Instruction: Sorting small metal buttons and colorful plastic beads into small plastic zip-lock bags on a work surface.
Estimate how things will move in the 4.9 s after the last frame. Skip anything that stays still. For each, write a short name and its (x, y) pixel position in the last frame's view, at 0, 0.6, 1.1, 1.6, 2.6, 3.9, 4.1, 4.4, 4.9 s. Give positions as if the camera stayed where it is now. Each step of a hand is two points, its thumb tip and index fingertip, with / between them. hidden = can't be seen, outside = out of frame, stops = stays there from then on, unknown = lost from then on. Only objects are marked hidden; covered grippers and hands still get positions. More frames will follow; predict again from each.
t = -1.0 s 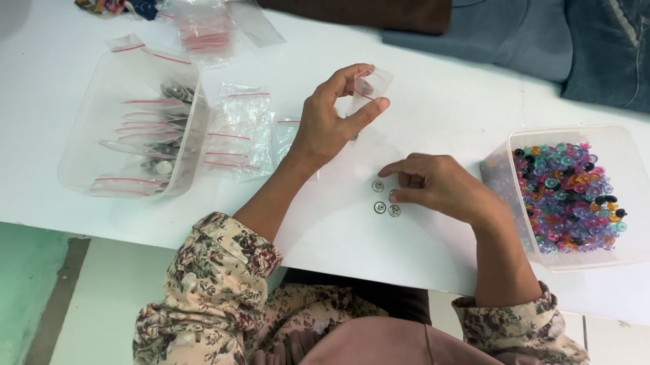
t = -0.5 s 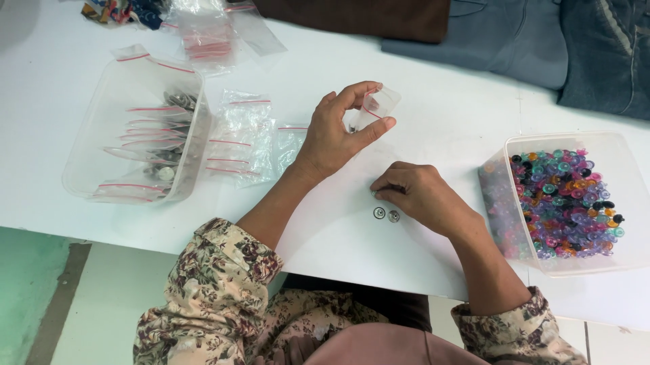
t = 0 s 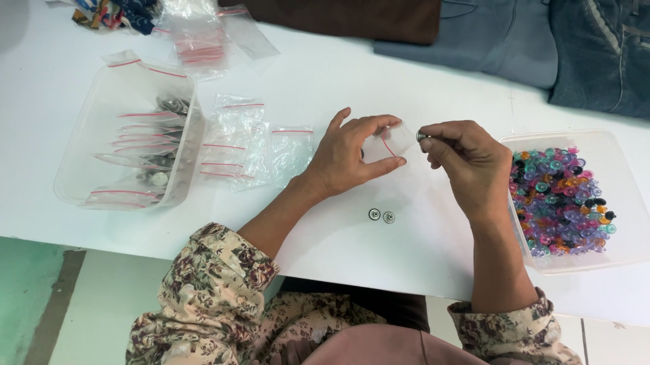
small clear zip-lock bag with red seal: (387, 143) (384, 142) (356, 107) (365, 115) (388, 154) (414, 122) (427, 125) (408, 126) (391, 132)
small metal button: (374, 214) (374, 214) (371, 214) (377, 192) (409, 144) hidden hidden hidden hidden
left hand: (402, 163)/(396, 121) (400, 162)/(392, 121) (371, 118)/(361, 84) (380, 134)/(373, 94) (404, 174)/(404, 133) (389, 157)/(388, 147) (392, 153)/(393, 131) (388, 144)/(389, 140) (394, 156)/(391, 152)
right hand: (425, 142)/(427, 132) (416, 143)/(418, 131) (379, 220)/(370, 207) (387, 195)/(382, 190) (414, 147)/(420, 136) (386, 157)/(396, 151) (396, 155)/(405, 152) (393, 153)/(399, 147) (396, 154)/(402, 145)

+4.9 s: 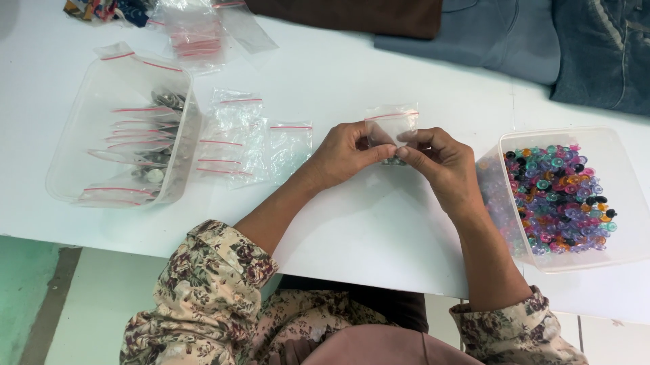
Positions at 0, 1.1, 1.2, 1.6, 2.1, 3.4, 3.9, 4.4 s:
small clear zip-lock bag with red seal: (392, 130) (405, 118) (404, 122) (399, 138) (394, 139) (372, 141) (334, 132) (240, 92)
left hand: (395, 154)/(392, 150) (392, 147)/(383, 148) (394, 149)/(387, 149) (395, 158)/(385, 157) (391, 146)/(373, 151) (370, 127)/(371, 122) (143, 96)/(141, 81) (159, 97)/(147, 80)
right hand: (397, 152)/(403, 143) (398, 148)/(400, 143) (407, 140)/(409, 137) (405, 141)/(410, 139) (385, 165)/(394, 160) (388, 146)/(390, 142) (348, 128)/(350, 123) (256, 77)/(258, 80)

